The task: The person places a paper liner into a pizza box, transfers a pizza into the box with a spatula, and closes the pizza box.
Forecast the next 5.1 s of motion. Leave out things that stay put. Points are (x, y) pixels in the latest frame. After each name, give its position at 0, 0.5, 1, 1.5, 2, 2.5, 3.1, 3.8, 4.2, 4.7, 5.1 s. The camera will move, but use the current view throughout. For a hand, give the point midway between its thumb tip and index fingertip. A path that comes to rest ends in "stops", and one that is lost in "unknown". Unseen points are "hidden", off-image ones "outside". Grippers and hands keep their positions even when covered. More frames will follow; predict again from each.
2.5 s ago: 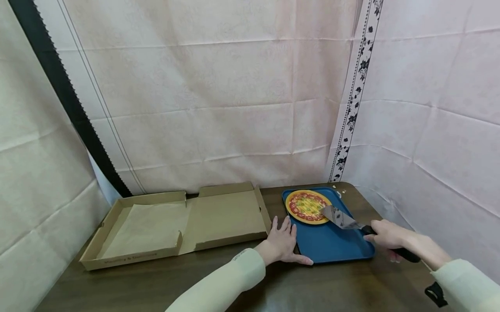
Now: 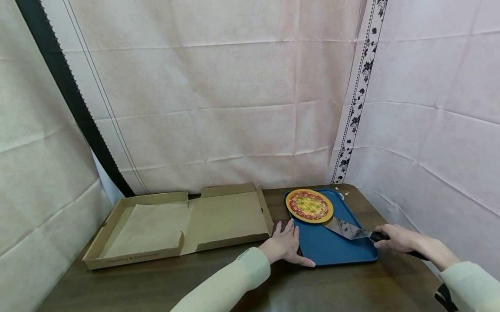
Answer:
metal spatula with black handle: (372, 235) (372, 234) (375, 223) (375, 225) (383, 231) (381, 235) (359, 232) (348, 229) (345, 228) (341, 226) (339, 225)
right hand: (372, 242) (372, 240) (377, 230) (376, 228) (385, 235) (380, 238) (357, 240) (348, 234) (344, 233) (339, 232) (338, 232)

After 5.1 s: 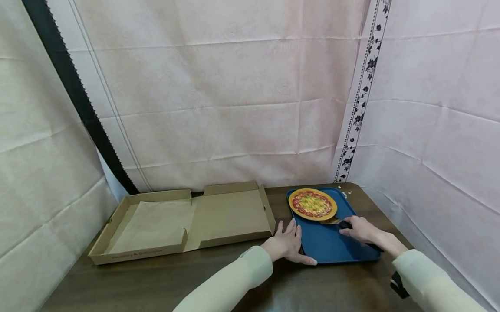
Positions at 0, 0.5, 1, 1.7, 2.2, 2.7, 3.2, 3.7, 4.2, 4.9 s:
small round pizza: (312, 205) (313, 203) (313, 203) (313, 204) (312, 204) (313, 203) (312, 204) (310, 202) (306, 197) (305, 195)
metal spatula with black handle: (341, 224) (339, 223) (338, 224) (338, 224) (338, 224) (338, 224) (339, 224) (337, 221) (333, 217) (332, 214)
right hand: (340, 230) (338, 229) (338, 227) (338, 228) (339, 228) (341, 230) (340, 230) (338, 228) (334, 225) (333, 222)

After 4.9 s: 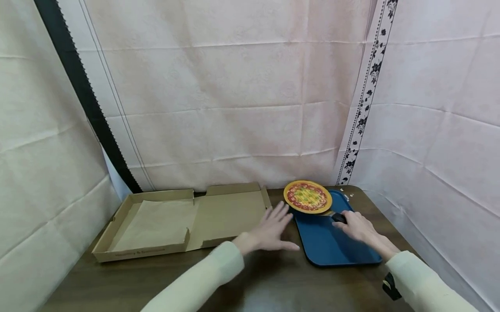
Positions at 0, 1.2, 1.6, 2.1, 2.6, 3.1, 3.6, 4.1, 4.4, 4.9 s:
small round pizza: (308, 197) (308, 197) (308, 197) (305, 197) (300, 196) (301, 196) (301, 194) (291, 190) (286, 188) (275, 186)
metal spatula with black handle: (334, 216) (336, 216) (334, 216) (332, 215) (328, 214) (328, 215) (329, 212) (320, 207) (314, 204) (305, 201)
left hand: (293, 229) (144, 222) (127, 233) unknown
right hand: (335, 225) (337, 224) (336, 224) (333, 224) (330, 222) (329, 223) (330, 221) (322, 215) (315, 213) (306, 210)

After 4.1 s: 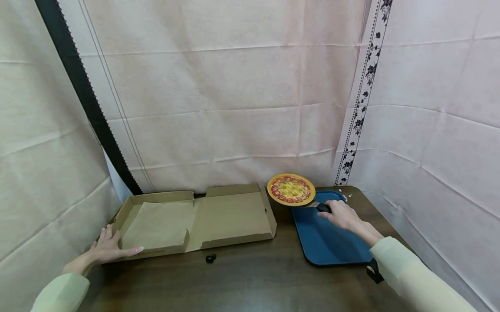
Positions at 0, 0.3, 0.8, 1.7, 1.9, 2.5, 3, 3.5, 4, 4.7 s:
small round pizza: (291, 190) (285, 188) (275, 186) (261, 188) (256, 189) (249, 190) (242, 189) (233, 192) (222, 191) (208, 191)
metal spatula with black handle: (319, 206) (313, 204) (304, 201) (289, 202) (284, 203) (278, 203) (271, 203) (261, 204) (250, 202) (237, 202)
right hand: (321, 215) (315, 212) (305, 210) (290, 210) (287, 211) (280, 211) (272, 210) (264, 211) (254, 209) (240, 208)

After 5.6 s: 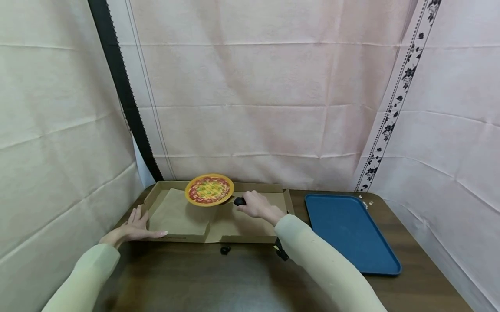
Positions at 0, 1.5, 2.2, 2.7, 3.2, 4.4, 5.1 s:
small round pizza: (209, 190) (188, 203) (186, 209) (186, 209) (186, 207) (189, 207) (184, 206)
metal spatula with black handle: (237, 201) (213, 210) (211, 213) (210, 210) (213, 202) (228, 197) (228, 197)
right hand: (239, 208) (217, 216) (214, 218) (212, 214) (216, 203) (231, 199) (230, 199)

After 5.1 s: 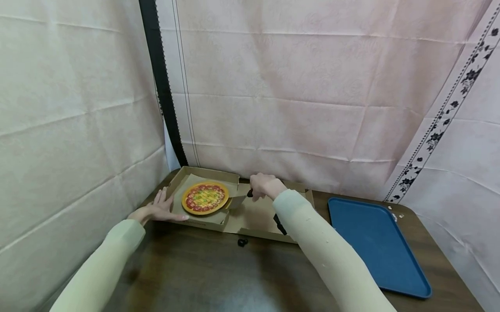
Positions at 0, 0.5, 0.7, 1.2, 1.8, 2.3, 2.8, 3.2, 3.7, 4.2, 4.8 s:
metal spatula with black handle: (249, 194) (249, 194) (249, 194) (250, 193) (251, 190) (261, 189) (276, 188) (287, 188) (303, 191) (320, 194) (340, 196)
right hand: (251, 196) (251, 195) (251, 195) (251, 194) (254, 193) (265, 193) (276, 193) (286, 191) (302, 195) (317, 195) (338, 198)

